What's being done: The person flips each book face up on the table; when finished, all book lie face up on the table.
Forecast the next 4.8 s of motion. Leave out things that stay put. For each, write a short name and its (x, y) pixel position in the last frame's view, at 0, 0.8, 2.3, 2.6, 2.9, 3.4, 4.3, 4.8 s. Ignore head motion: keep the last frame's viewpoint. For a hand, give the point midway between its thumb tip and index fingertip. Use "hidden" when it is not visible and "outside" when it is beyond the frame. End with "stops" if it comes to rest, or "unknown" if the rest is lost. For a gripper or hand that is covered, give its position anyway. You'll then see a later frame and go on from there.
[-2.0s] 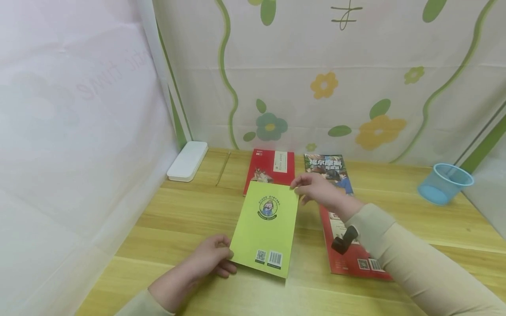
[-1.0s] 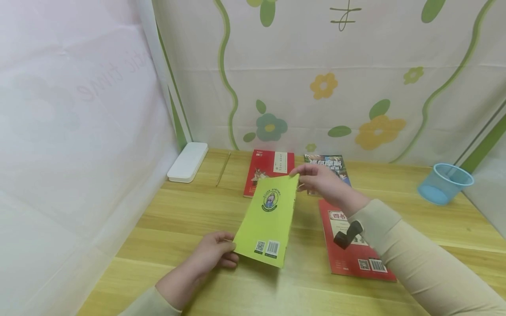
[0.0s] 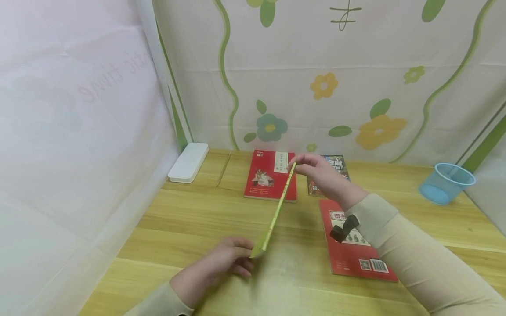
yellow-green illustrated book: (277, 211) (273, 217) (273, 220) (270, 216) (266, 211) (264, 217) (261, 236) (261, 240)
left hand: (255, 255) (267, 248) (243, 233) (240, 231) (238, 229) (236, 237) (234, 251) (234, 255)
right hand: (292, 168) (284, 165) (285, 181) (292, 181) (298, 179) (292, 183) (288, 201) (287, 206)

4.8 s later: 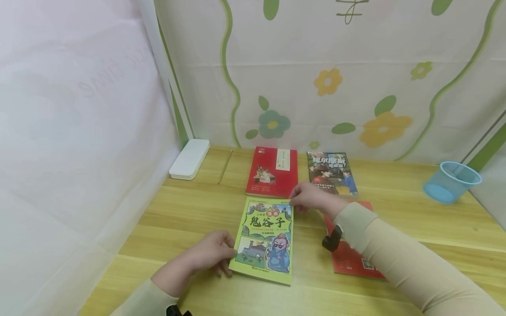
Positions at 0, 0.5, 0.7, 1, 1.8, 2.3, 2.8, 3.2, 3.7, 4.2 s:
left hand: (236, 254) (235, 256) (235, 257) (234, 258) (241, 254) (296, 250) (325, 264) (335, 264) (337, 256) (340, 259)
right hand: (290, 204) (290, 205) (290, 205) (291, 205) (311, 196) (359, 199) (370, 208) (367, 213) stops

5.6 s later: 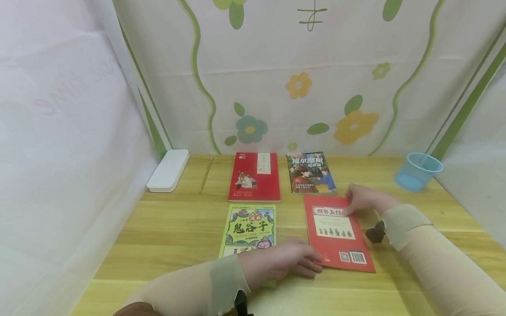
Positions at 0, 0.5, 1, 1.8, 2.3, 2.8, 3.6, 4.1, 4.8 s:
red book with comic-panel cover: (338, 232) (338, 233) (341, 230) (341, 220) (339, 215) (335, 207) (331, 201) (331, 201) (327, 204)
left hand: (323, 261) (322, 262) (321, 262) (317, 252) (313, 253) (315, 252) (314, 245) (314, 248) (322, 249)
right hand: (346, 207) (351, 200) (354, 192) (356, 179) (354, 170) (351, 162) (350, 164) (345, 161) (343, 163)

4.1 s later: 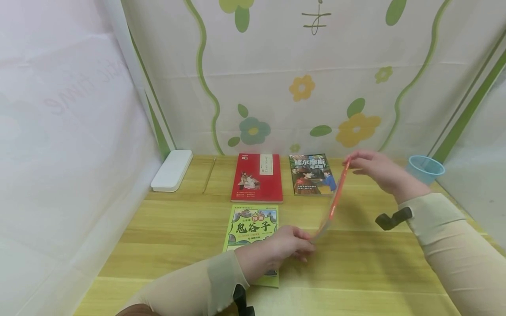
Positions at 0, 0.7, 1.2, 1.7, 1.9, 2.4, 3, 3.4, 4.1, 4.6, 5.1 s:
red book with comic-panel cover: (334, 202) (329, 205) (331, 212) (340, 219) (344, 223) (345, 228) (333, 220) (331, 220) (332, 225) (336, 233) (332, 238)
left hand: (316, 248) (324, 249) (325, 253) (321, 249) (320, 250) (317, 242) (309, 234) (308, 233) (313, 246) (313, 257) (312, 258)
right hand: (348, 163) (345, 164) (341, 168) (340, 172) (340, 176) (336, 181) (353, 188) (360, 195) (360, 197) (351, 198) (343, 202)

